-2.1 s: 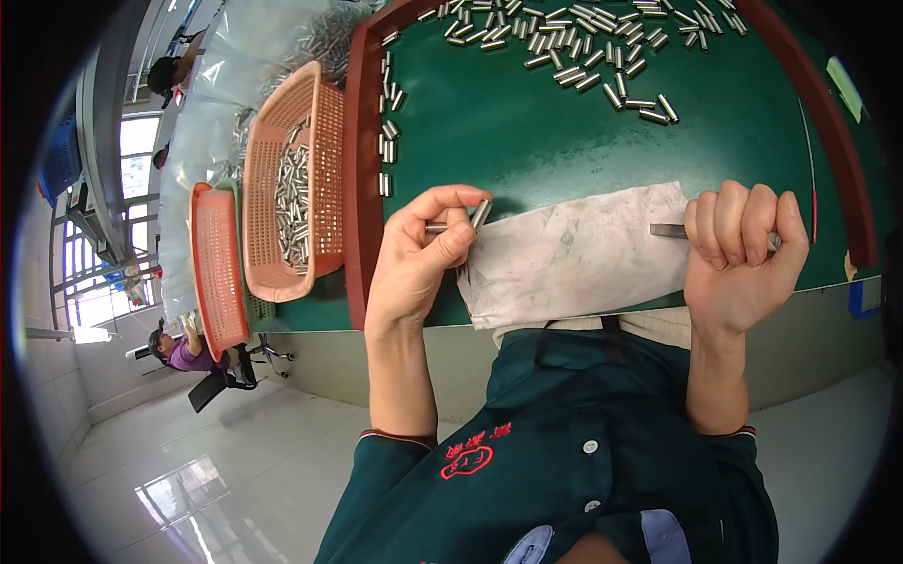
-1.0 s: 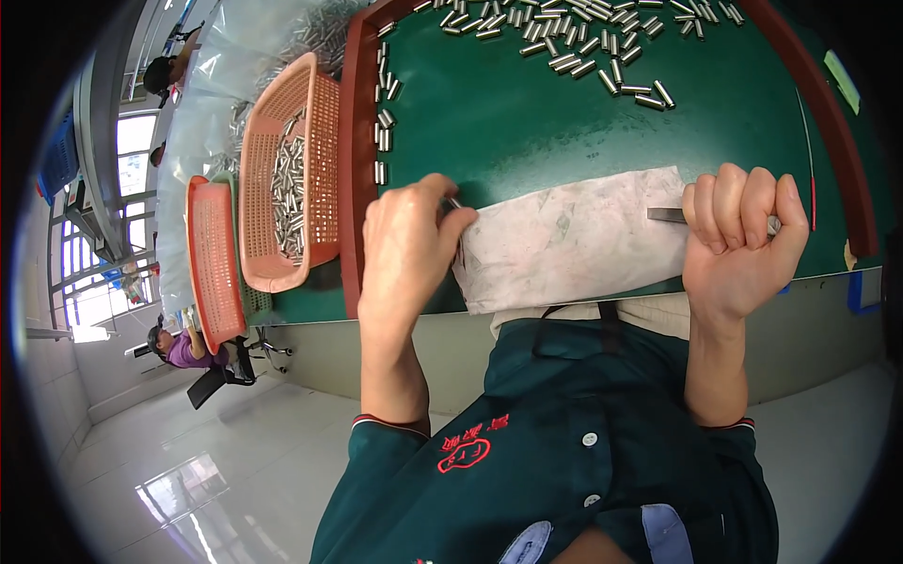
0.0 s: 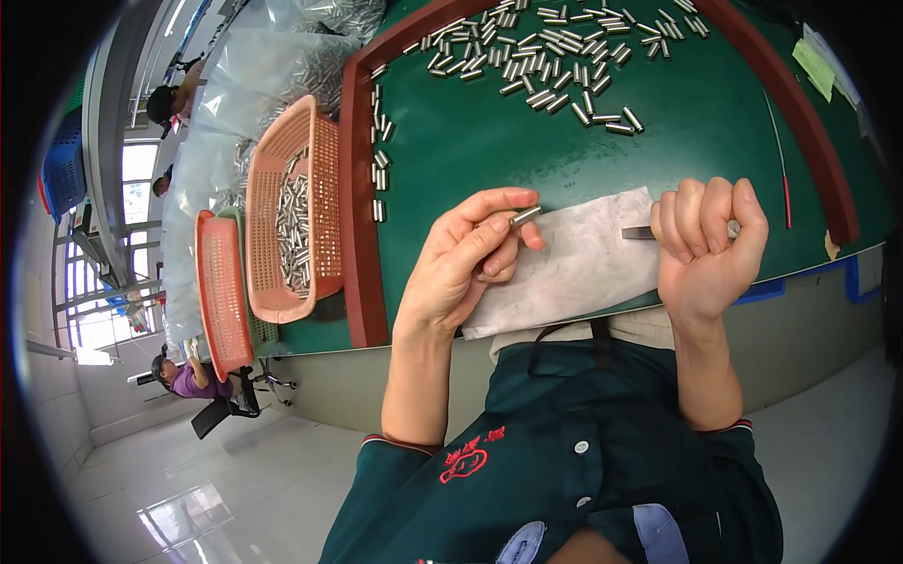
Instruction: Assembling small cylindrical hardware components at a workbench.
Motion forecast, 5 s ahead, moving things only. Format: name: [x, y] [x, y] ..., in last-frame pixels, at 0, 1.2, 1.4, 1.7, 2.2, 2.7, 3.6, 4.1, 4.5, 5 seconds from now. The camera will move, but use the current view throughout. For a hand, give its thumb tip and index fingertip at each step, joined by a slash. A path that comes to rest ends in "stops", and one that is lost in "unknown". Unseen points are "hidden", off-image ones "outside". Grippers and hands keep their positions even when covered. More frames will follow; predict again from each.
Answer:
flat steel scraper tool: [642, 233] [548, 239] [547, 238] [544, 237] [539, 234] [528, 224] [535, 225] [555, 232] [570, 238] [660, 253]
small steel cylinder: [525, 216] [544, 252] [545, 252] [546, 252] [546, 254] [547, 257] [548, 258] [547, 256] [531, 242] hidden
left hand: [504, 220]/[528, 197] [532, 260]/[526, 258] unknown
right hand: [734, 183]/[718, 246] [613, 142]/[620, 224] unknown

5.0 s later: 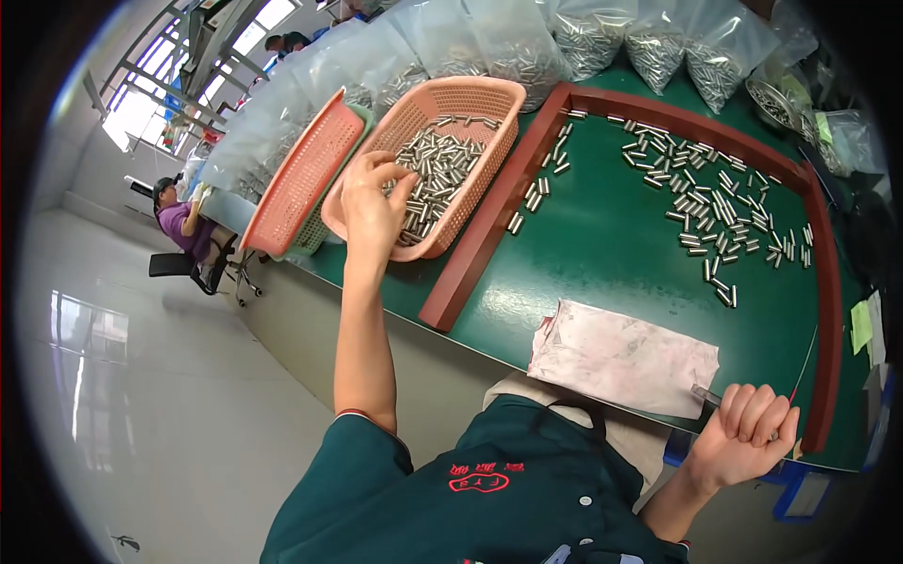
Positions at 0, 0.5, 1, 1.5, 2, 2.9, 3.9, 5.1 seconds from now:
flat steel scraper tool: [708, 396] [740, 389] [747, 370] [751, 364] [754, 390] [712, 394] [705, 371] hidden
small steel cylinder: hidden hidden hidden hidden hidden [705, 256] [642, 320] [623, 337]
left hand: [397, 175]/[394, 170] [271, 310]/[291, 296] [298, 333]/[311, 322] [308, 331]/[316, 316] [309, 324]/[305, 323] [687, 257]/[687, 250] [626, 321]/[628, 312] [606, 342]/[609, 333]
right hand: [793, 404]/[754, 445] [819, 398]/[790, 442] [836, 373]/[808, 420] [840, 364]/[810, 413] [833, 400]/[801, 442] [783, 408]/[743, 441] [793, 378]/[753, 417] unknown

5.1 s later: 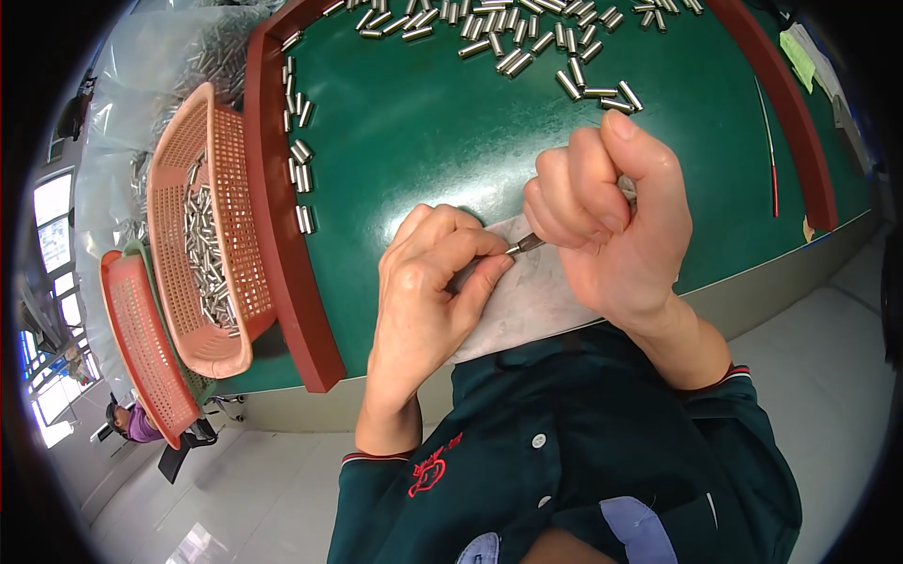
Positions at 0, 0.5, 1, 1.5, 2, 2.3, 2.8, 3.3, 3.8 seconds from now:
flat steel scraper tool: hidden [526, 242] [518, 238] [510, 235] [545, 252] [611, 245] [618, 246] [621, 243] [617, 252]
small steel cylinder: [511, 250] [512, 251] [514, 250] [515, 253] [512, 242] [507, 244] [493, 192] [464, 138] hidden
left hand: [497, 262]/[491, 253] [496, 263]/[491, 253] [498, 263]/[493, 253] [498, 267]/[495, 259] [497, 256]/[492, 254] [490, 254]/[484, 245] [488, 205]/[490, 176] [453, 120]/[440, 99] [460, 64]/[445, 59]

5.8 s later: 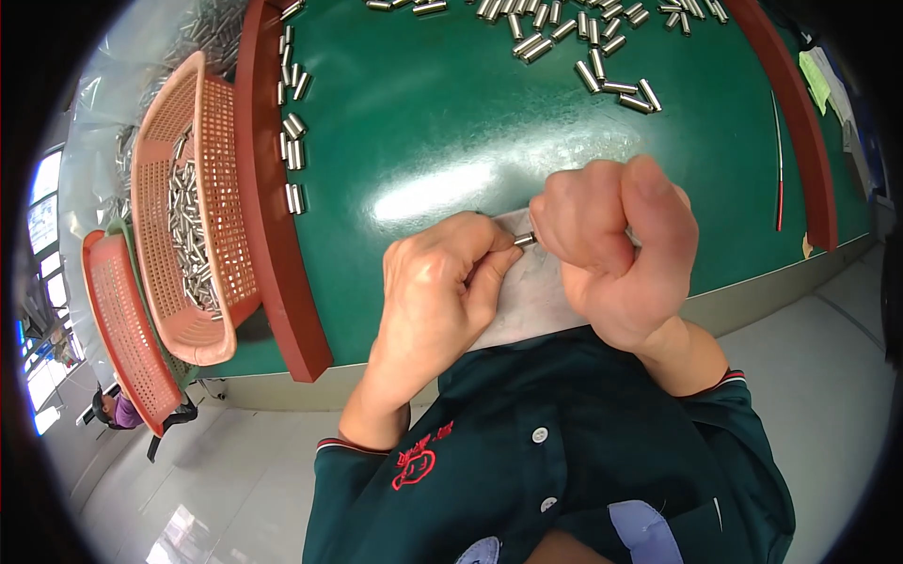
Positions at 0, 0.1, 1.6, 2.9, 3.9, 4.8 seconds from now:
flat steel scraper tool: [536, 237] [537, 234] hidden hidden [686, 240] [547, 247]
small steel cylinder: [523, 240] [524, 240] [519, 235] [469, 194] hidden hidden
small steel cylinder: [587, 78] [587, 78] [587, 78] [587, 78] [556, 186] [514, 239]
left hand: [501, 252]/[491, 251] [501, 253]/[491, 254] [498, 246]/[489, 245] [452, 201]/[464, 187] [533, 189]/[518, 176] [493, 251]/[488, 248]
right hand: [639, 142]/[619, 249] [651, 156]/[622, 259] unknown

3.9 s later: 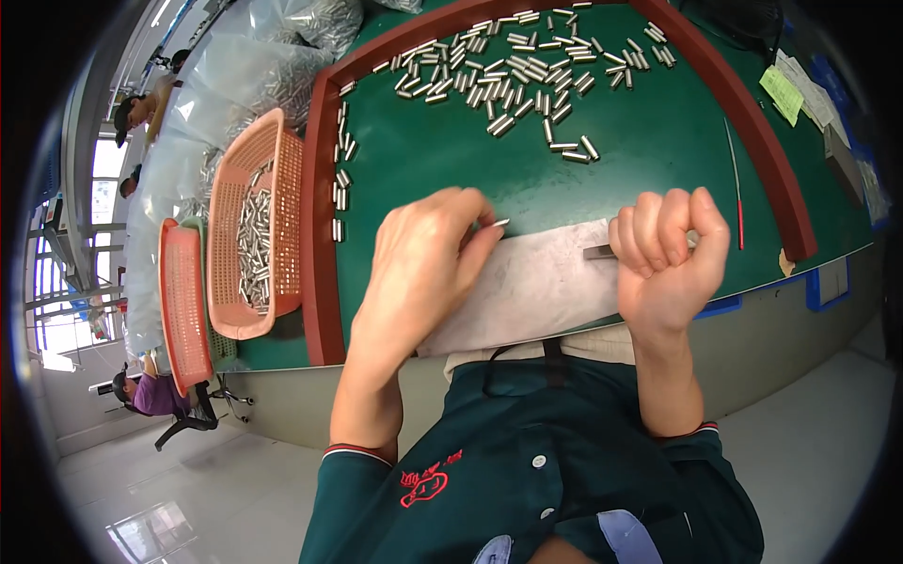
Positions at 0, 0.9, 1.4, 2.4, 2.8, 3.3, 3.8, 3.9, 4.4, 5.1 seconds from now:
flat steel scraper tool: [601, 252] [475, 256] [472, 255] [523, 245] [569, 245] [584, 247] [552, 250] [527, 252] [469, 254] [473, 255]
small steel cylinder: [499, 223] [483, 270] [483, 271] [472, 267] [418, 241] hidden hidden hidden hidden hidden
small steel cylinder: [504, 127] [504, 127] [504, 127] [504, 127] [504, 127] [511, 122] [488, 252] [470, 275] [480, 272] [482, 273]
left hand: [489, 228]/[477, 219] [472, 281]/[466, 277] [472, 282]/[466, 279] [462, 276]/[453, 273] [420, 200]/[437, 205] [512, 131]/[497, 124] [478, 258]/[479, 246] [462, 282]/[464, 268] [471, 283]/[463, 280] unknown
right hand: [691, 189]/[676, 258] [524, 161]/[537, 238] [523, 163]/[535, 240] [627, 169]/[617, 250] [677, 179]/[660, 255] [685, 178]/[671, 255] [660, 170]/[650, 250] [628, 165]/[624, 248] [525, 157]/[537, 234] [521, 163]/[535, 235]

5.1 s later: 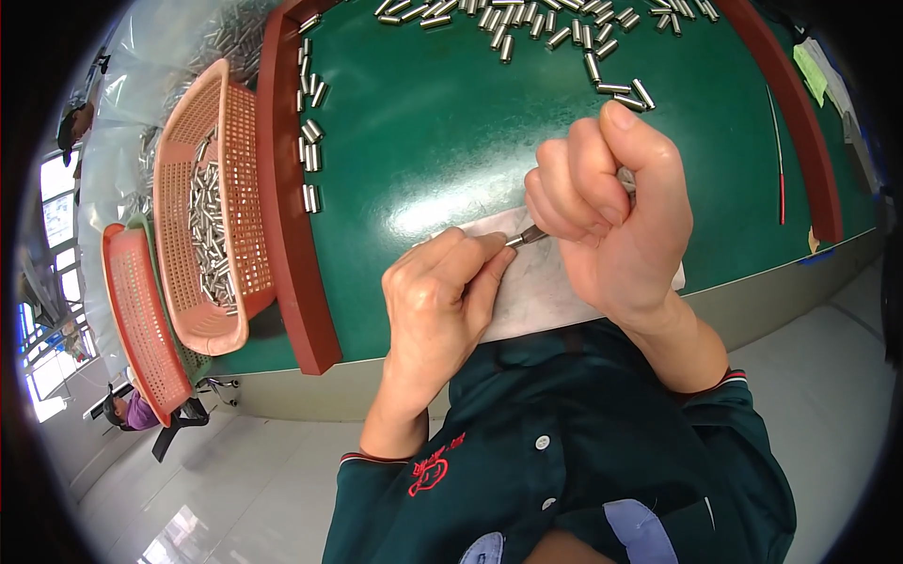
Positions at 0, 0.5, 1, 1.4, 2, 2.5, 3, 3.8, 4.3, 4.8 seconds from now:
flat steel scraper tool: [535, 234] [525, 229] [581, 233] [621, 238] [683, 246] [684, 255] [633, 242] [560, 241] stops
small steel cylinder: [506, 48] [506, 48] [506, 48] [506, 48] [506, 48] [518, 141] [525, 245] [531, 246] stops
right hand: [609, 109]/[622, 210] [610, 118]/[611, 229] [575, 148]/[586, 248] [749, 158]/[721, 248] [788, 192]/[755, 264] [788, 201]/[756, 273] [753, 157]/[729, 251] [644, 123]/[650, 223] [650, 131]/[653, 227] [657, 131]/[650, 232]

